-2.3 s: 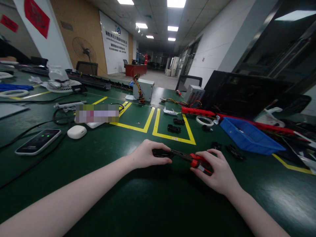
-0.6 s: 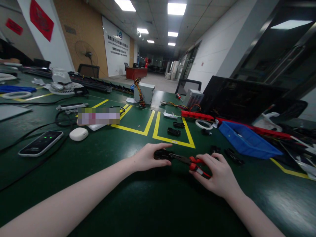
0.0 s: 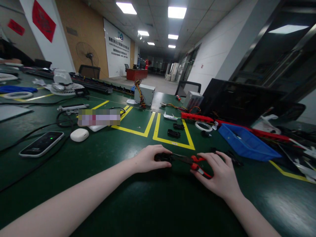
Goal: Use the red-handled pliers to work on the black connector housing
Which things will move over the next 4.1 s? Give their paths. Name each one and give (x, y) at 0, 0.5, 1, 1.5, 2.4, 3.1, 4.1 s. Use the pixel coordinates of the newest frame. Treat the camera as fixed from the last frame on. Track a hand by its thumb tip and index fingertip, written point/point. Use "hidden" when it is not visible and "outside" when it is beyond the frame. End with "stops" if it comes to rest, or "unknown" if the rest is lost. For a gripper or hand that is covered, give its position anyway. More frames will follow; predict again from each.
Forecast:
red-handled needle-nose pliers: (194, 163) (193, 161) (193, 162) (190, 167) (188, 169) (188, 168) (192, 165)
black connector housing: (163, 158) (162, 161) (164, 163) (163, 161) (163, 166) stops
left hand: (170, 166)/(174, 154) (165, 166)/(173, 163) (169, 173)/(175, 154) (168, 172)/(172, 148) (167, 173)/(173, 152) (171, 176)/(174, 152) (171, 178)/(176, 163)
right hand: (194, 169)/(197, 155) (193, 168)/(192, 155) (192, 169)/(192, 157) (190, 174)/(190, 160) (188, 175)/(187, 163) (188, 175)/(187, 164) (191, 173)/(191, 159)

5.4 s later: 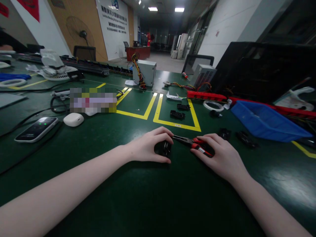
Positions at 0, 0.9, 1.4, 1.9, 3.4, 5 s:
red-handled needle-nose pliers: (195, 143) (196, 144) (193, 148) (198, 143) (198, 153) (194, 155)
black connector housing: (164, 148) (159, 144) (151, 132) (170, 154) (168, 156) (166, 153)
left hand: (170, 162)/(175, 145) (175, 148)/(163, 154) (157, 116)/(158, 131) (175, 166)/(175, 151) (164, 149)/(168, 148) (130, 109)/(132, 96)
right hand: (194, 150)/(197, 139) (194, 150)/(196, 140) (192, 155)/(193, 141) (197, 149)/(200, 137) (195, 159)/(197, 140) (193, 163)/(194, 147)

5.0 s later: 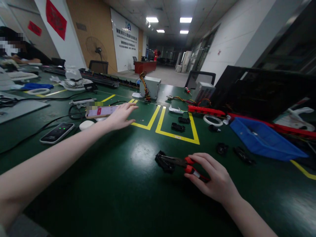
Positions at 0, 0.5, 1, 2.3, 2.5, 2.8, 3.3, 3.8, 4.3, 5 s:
red-handled needle-nose pliers: (189, 165) (192, 163) (192, 163) (191, 164) (191, 164) (190, 164) (191, 163) (191, 163) (191, 163) (193, 155)
black connector housing: (164, 162) (164, 162) (164, 162) (162, 162) (163, 161) (161, 158) (162, 158) (161, 156) (160, 155) (161, 163)
left hand: (135, 120)/(138, 109) (121, 117)/(123, 103) (120, 117)/(118, 104) (167, 168)/(174, 160) (167, 167)/(174, 159) (168, 165)/(171, 158) (167, 165)/(171, 158) (167, 165)/(171, 158) (166, 162)/(172, 157) (163, 168)/(171, 163)
right hand: (188, 172)/(189, 157) (191, 170)/(192, 156) (190, 171)/(191, 156) (192, 170)/(190, 156) (191, 171)/(190, 156) (190, 171)/(189, 156) (191, 170)/(190, 155) (191, 170)/(190, 156) (191, 170)/(191, 154) (191, 161)/(193, 149)

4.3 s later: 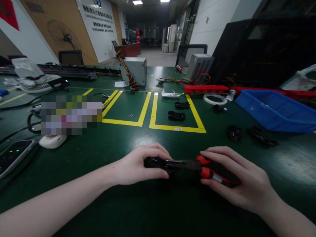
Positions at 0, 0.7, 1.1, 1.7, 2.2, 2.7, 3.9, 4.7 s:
red-handled needle-nose pliers: (203, 167) (201, 151) (197, 152) (194, 149) (198, 149) (202, 160) (211, 168) (209, 168)
black connector housing: (158, 164) (161, 174) (160, 176) (162, 170) hidden hidden (162, 166) (161, 163)
left hand: (168, 176)/(176, 164) (164, 183)/(176, 173) (171, 196)/(174, 174) (171, 178)/(171, 171) (170, 175)/(173, 169) (168, 175)/(172, 173) (166, 175)/(174, 165) (165, 171)/(175, 160)
right hand: (205, 175)/(201, 153) (201, 160)/(201, 142) (207, 160)/(196, 146) (201, 160)/(202, 138) (205, 163)/(212, 145) (215, 173)/(217, 150) (221, 182)/(221, 158) (220, 182)/(222, 159)

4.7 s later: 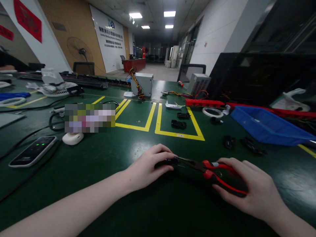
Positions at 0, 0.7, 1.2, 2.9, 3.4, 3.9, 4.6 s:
red-handled needle-nose pliers: (207, 169) (212, 168) (206, 170) (216, 157) (207, 161) (216, 171) (199, 185)
left hand: (171, 168)/(179, 158) (175, 171)/(182, 162) (171, 173)/(179, 166) unknown
right hand: (216, 182)/(218, 162) (219, 179)/(221, 158) (216, 182)/(219, 159) (224, 169)/(228, 157) (213, 171)/(219, 157) (220, 187)/(242, 169) (203, 197)/(213, 163)

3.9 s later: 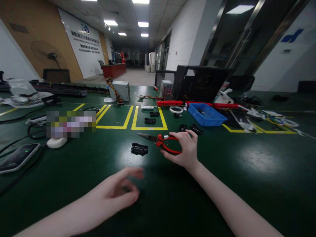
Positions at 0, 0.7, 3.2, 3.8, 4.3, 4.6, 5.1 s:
red-handled needle-nose pliers: (159, 140) (149, 148) (165, 143) (166, 145) (162, 147) stops
left hand: (144, 186)/(146, 164) (164, 149)/(163, 152) unknown
right hand: (163, 148)/(170, 135) (154, 156)/(157, 136) (167, 148)/(169, 137) (167, 149)/(168, 138) (164, 152)/(164, 141) stops

